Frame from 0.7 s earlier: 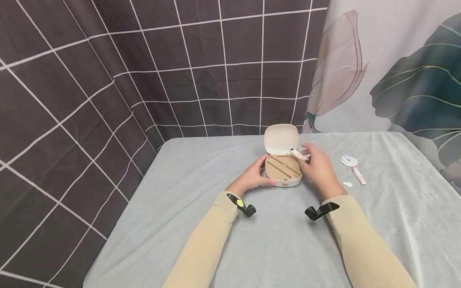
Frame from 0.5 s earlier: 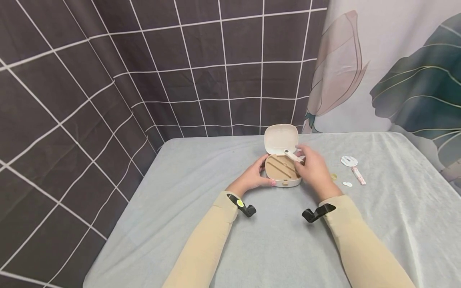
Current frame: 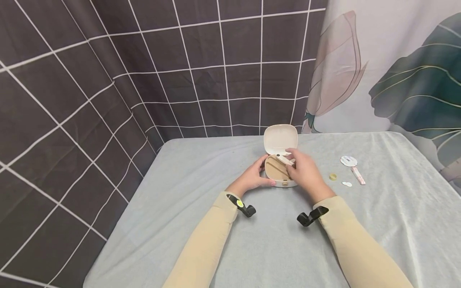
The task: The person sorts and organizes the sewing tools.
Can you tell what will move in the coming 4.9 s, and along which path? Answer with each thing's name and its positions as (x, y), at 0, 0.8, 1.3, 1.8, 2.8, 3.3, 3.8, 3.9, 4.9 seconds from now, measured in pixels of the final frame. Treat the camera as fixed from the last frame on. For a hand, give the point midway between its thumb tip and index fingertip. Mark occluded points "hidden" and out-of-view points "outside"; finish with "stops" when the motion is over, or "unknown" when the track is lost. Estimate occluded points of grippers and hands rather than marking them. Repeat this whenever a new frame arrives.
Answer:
round white needle case: (349, 161) (349, 161) (349, 161) (349, 161) (349, 161) (348, 160) (348, 160) (348, 160) (325, 155)
right hand: (291, 157) (286, 160) (286, 162) (283, 163) (313, 148) (344, 150) (354, 157) (354, 157) (329, 154)

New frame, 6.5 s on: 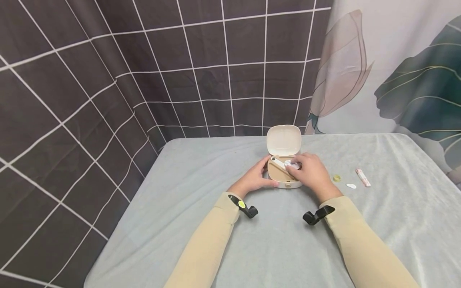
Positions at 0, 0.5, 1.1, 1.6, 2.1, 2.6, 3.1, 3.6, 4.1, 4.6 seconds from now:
small pink and white stick: (363, 178) (363, 178) (363, 178) (363, 178) (363, 178) (363, 178) (363, 177) (360, 174) (347, 164) (322, 159)
right hand: (294, 165) (296, 163) (297, 161) (324, 147) (355, 151) (367, 165) (368, 175) (367, 179) (353, 167) (329, 160)

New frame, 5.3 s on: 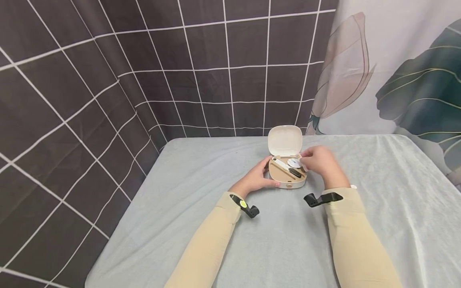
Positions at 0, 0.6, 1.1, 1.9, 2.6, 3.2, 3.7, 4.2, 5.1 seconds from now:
small pink and white stick: (301, 157) (279, 163) (277, 168) (278, 169) stops
gold thimble ring: (338, 179) (338, 179) (338, 179) (338, 179) (338, 179) (338, 179) (338, 178) (338, 178) (322, 169)
right hand: (305, 159) (285, 164) (280, 170) (284, 168) (291, 160) (331, 162) (338, 173) (341, 180) (324, 169)

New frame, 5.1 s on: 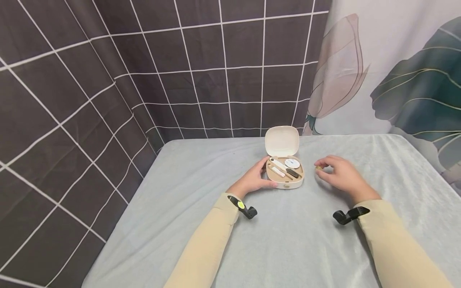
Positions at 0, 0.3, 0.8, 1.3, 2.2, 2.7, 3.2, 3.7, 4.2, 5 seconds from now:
gold thimble ring: (318, 169) (307, 167) (291, 169) (287, 176) stops
right hand: (320, 169) (310, 167) (295, 170) (289, 177) (289, 180) (291, 175) (327, 172) (352, 180) (355, 188) (355, 188)

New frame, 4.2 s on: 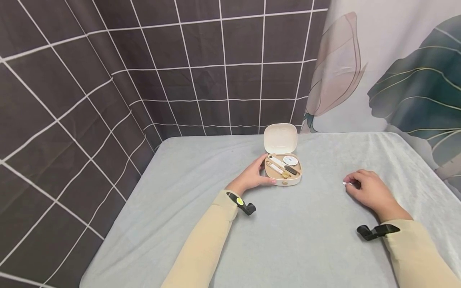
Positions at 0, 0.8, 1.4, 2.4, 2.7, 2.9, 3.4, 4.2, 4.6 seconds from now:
small white needle threader: (345, 183) (345, 183) (337, 173) (300, 155) (291, 157) (288, 160) (281, 167) (276, 172) (276, 173)
right hand: (352, 184) (352, 185) (344, 175) (305, 157) (297, 159) (293, 163) (285, 169) (280, 173) (280, 174)

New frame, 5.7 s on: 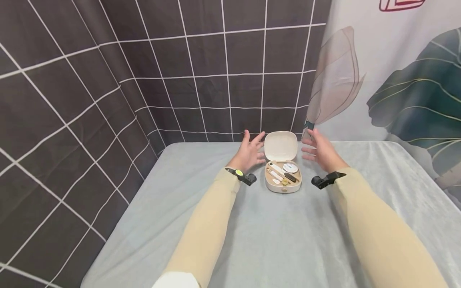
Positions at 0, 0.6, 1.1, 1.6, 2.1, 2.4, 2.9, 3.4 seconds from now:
left hand: (259, 131) (261, 133) (271, 140) (275, 145) (276, 149) (277, 154) (277, 166) (276, 162)
right hand: (315, 129) (302, 133) (300, 139) (301, 147) (299, 151) (298, 155) (296, 168) (296, 164)

